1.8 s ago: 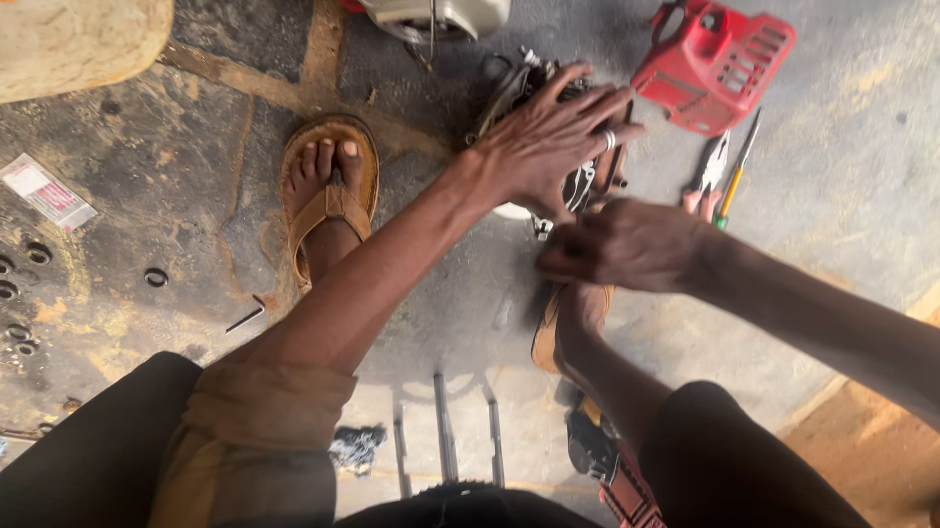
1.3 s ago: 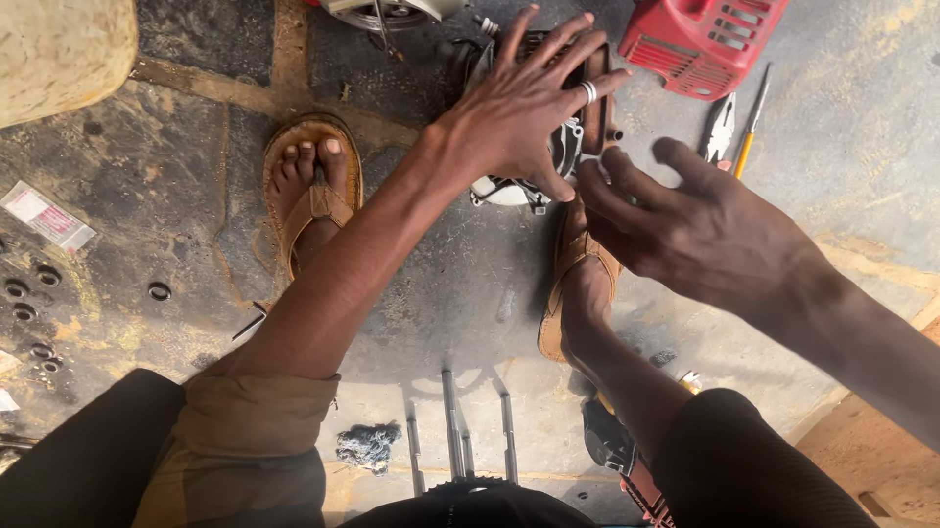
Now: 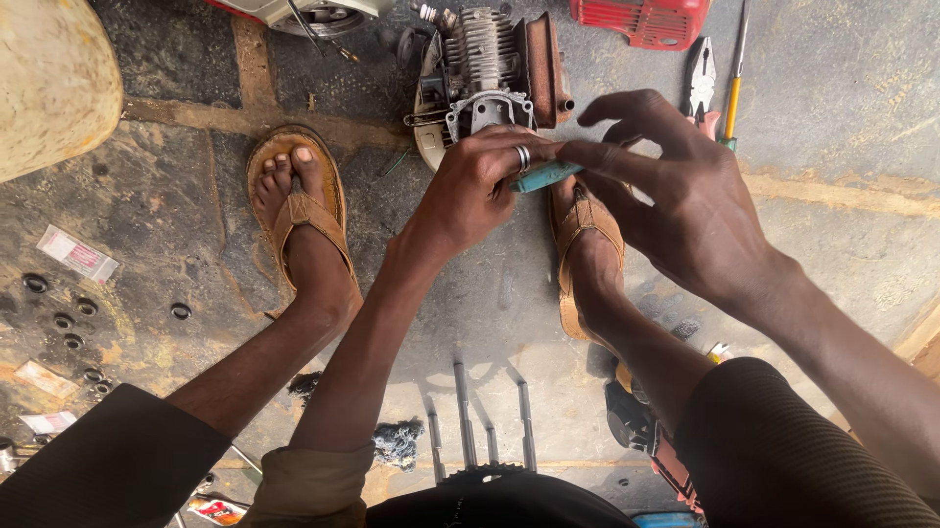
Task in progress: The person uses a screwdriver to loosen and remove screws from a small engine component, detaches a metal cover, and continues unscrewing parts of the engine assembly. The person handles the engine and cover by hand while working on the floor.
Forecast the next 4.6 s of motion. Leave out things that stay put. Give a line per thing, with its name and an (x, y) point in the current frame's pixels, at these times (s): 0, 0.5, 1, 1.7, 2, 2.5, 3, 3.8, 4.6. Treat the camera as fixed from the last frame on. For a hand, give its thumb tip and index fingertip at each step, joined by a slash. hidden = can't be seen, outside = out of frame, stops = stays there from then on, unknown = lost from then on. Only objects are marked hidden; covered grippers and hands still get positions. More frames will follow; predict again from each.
teal T-handle screwdriver: (540, 176) (554, 176) (504, 175) (516, 178) (533, 195) (524, 197) (520, 200) (560, 221) (542, 215)
left hand: (521, 178)/(547, 157) (551, 174)/(541, 162) (494, 182)/(527, 163) (517, 189)/(538, 166) (539, 191)/(533, 179) (530, 192)/(529, 180) (502, 195)/(541, 182) (532, 212)/(562, 195) (507, 196)/(533, 197)
right hand: (571, 185)/(553, 145) (621, 137)/(652, 90) (559, 186)/(551, 146) (566, 175)/(560, 135) (568, 186)/(556, 140) (572, 181)/(560, 139) (562, 183)/(561, 143) (554, 209)/(560, 155) (553, 239)/(561, 198)

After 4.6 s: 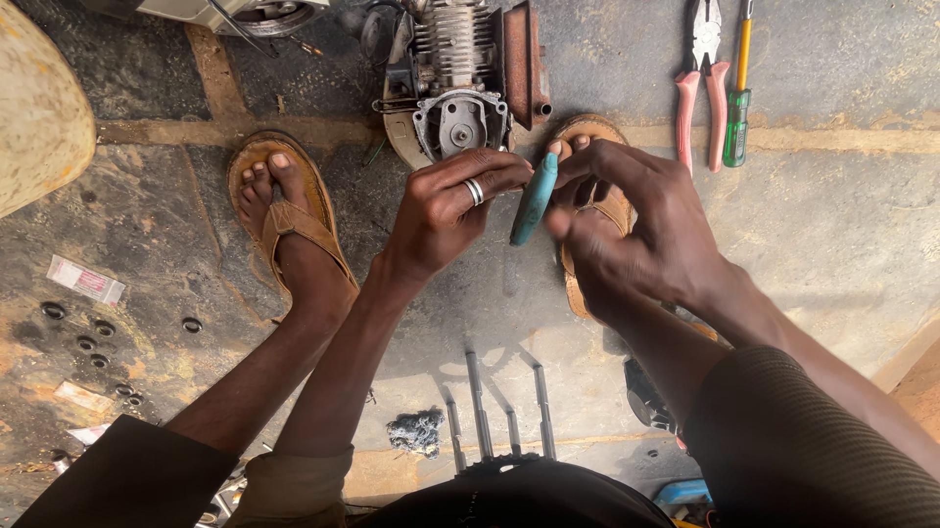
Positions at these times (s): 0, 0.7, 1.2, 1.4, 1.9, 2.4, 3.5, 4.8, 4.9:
teal T-handle screwdriver: (533, 197) (528, 191) (537, 202) (532, 201) (516, 217) (510, 206) (520, 205) (502, 189) (512, 190)
left hand: (497, 177)/(524, 177) (501, 179)/(528, 177) (530, 184)/(527, 174) (522, 190)/(522, 176) (511, 207)/(506, 188) (496, 189)/(504, 175) (507, 185)/(529, 178) (485, 182)/(518, 175) (497, 175)/(519, 172)
right hand: (543, 224)/(550, 178) (538, 194)/(516, 130) (552, 192)/(568, 160) (569, 210)/(565, 169) (527, 206)/(490, 158) (540, 201)/(507, 161) (557, 153)/(559, 88) (555, 159)/(556, 98) (556, 160)/(555, 101)

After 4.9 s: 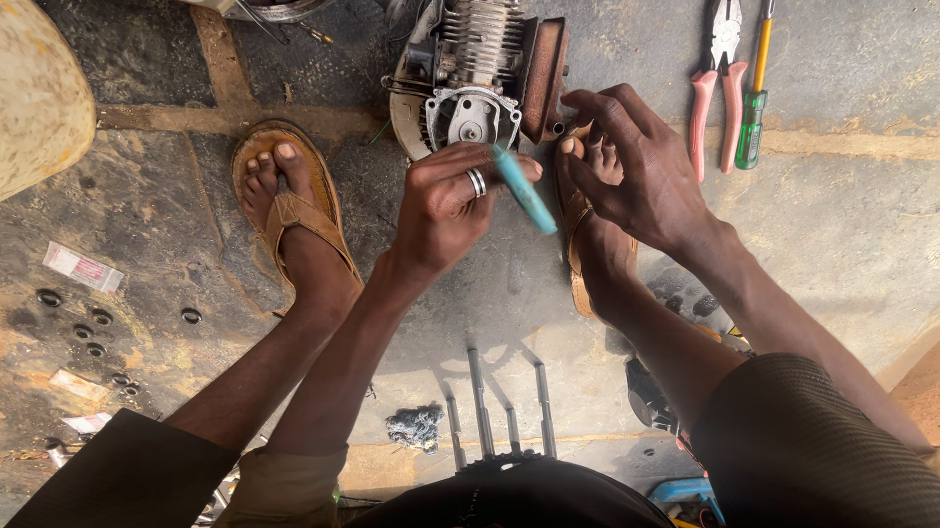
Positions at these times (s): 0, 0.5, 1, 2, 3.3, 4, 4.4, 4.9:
teal T-handle screwdriver: (523, 188) (521, 186) (534, 190) (518, 211) (524, 133) (371, 30) (380, 104) (433, 104)
left hand: (508, 172)/(530, 169) (515, 180)/(523, 174) (541, 183)/(523, 171) (498, 196)/(538, 186) (512, 164)/(508, 142) (381, 58)/(404, 47) (427, 128)/(409, 125) (436, 124)/(429, 112)
right hand: (568, 158)/(570, 98) (564, 166)/(565, 105) (562, 160)/(571, 104) (566, 161)/(570, 104) (572, 160)/(573, 102) (583, 150)/(583, 90) (537, 125)/(525, 68) (546, 124)/(534, 77)

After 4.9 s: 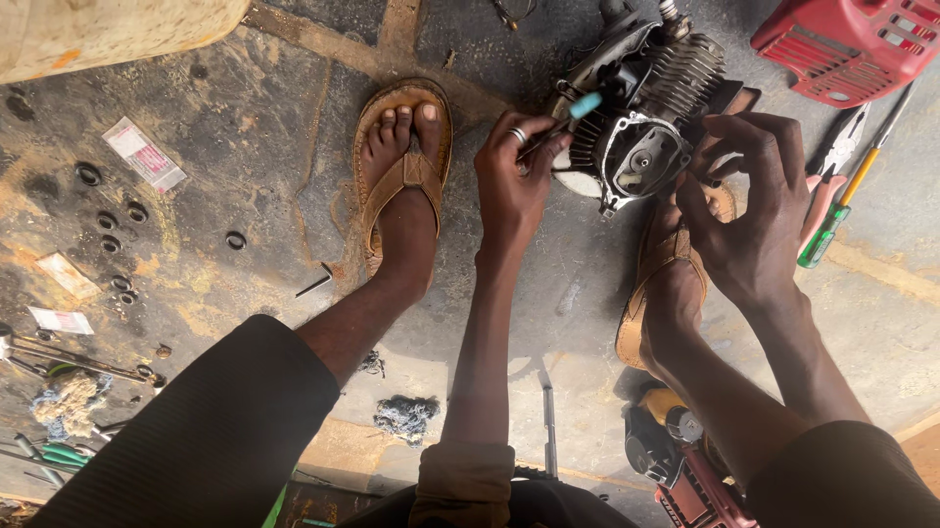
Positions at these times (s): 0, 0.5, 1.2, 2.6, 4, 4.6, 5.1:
teal T-handle screwdriver: (566, 120) (500, 70) (831, 196) (726, 187) (719, 216) (706, 209) (760, 190)
small engine block with rusty muffler: (649, 114) (644, 113) (629, 113) (605, 111) (598, 115) (601, 114) (614, 102)
left hand: (560, 139)/(559, 126) (511, 94)/(502, 78) (739, 75)/(691, 8) (676, 54)/(634, 34) (675, 61)/(644, 7) (686, 55)/(649, 22) (710, 17)/outside
right hand: (688, 177)/(707, 134) (699, 168)/(742, 119) (910, 211)/(901, 204) (777, 187)/(765, 187) (739, 232)/(757, 229) (736, 214)/(743, 231) (815, 176)/(816, 206)

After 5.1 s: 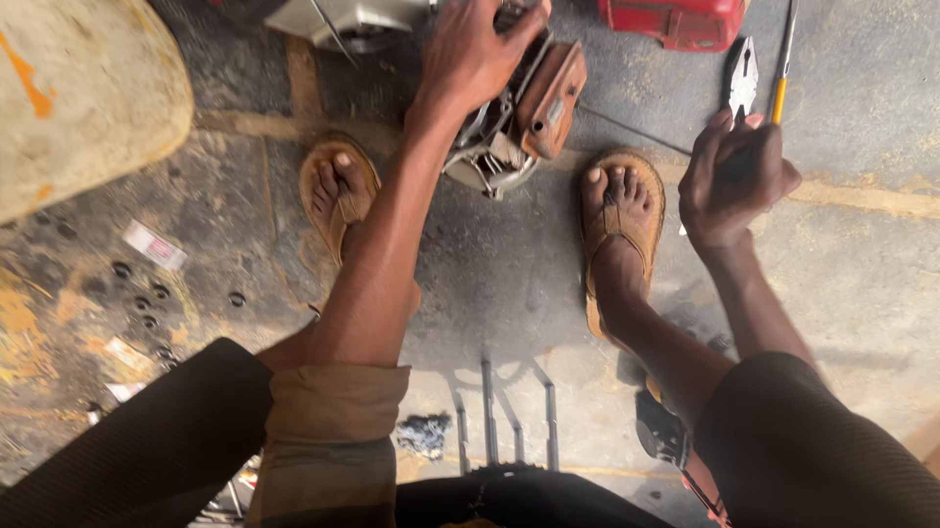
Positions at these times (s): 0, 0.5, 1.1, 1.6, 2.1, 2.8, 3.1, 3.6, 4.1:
teal T-handle screwdriver: (670, 145) (663, 152) (692, 115) (716, 84) (573, 139) (428, 147) (380, 139) (443, 131) (411, 151)
small engine block with rusty muffler: (508, 103) (501, 104) (501, 100) (547, 111) (528, 127) (477, 149) (452, 196) (455, 233) (455, 233)
left hand: (557, 7)/outside (546, 14)/(520, 0) (528, 3)/(509, 2) (532, 26)/(547, 25) (490, 48)/(510, 50) (461, 32)/(485, 26) (463, 61)/(454, 17) (457, 111)/(467, 115) (422, 111)/(425, 107)
right hand: (716, 119)/(726, 148) (695, 177)/(683, 144) (723, 163)/(728, 142) (761, 137)/(832, 41) (608, 178)/(572, 156) (483, 231)/(440, 197) (425, 197)/(425, 181) (417, 112)/(388, 134) (426, 135)/(380, 157)

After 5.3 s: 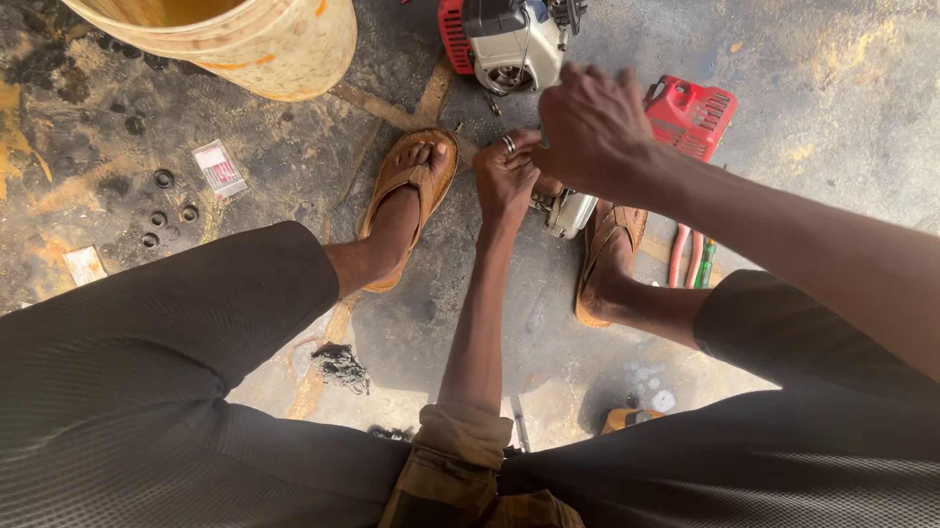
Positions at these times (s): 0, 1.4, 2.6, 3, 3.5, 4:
left hand: (555, 139)/(555, 123) (539, 144)/(535, 149) (536, 145)/(519, 161) (534, 146)/(526, 152) (528, 141)/(526, 144) (532, 151)/(523, 150)
right hand: (541, 155)/(573, 139) (548, 143)/(538, 153) (535, 146)/(529, 153) (525, 153)/(527, 151) (528, 157)/(523, 146) (531, 156)/(522, 137)

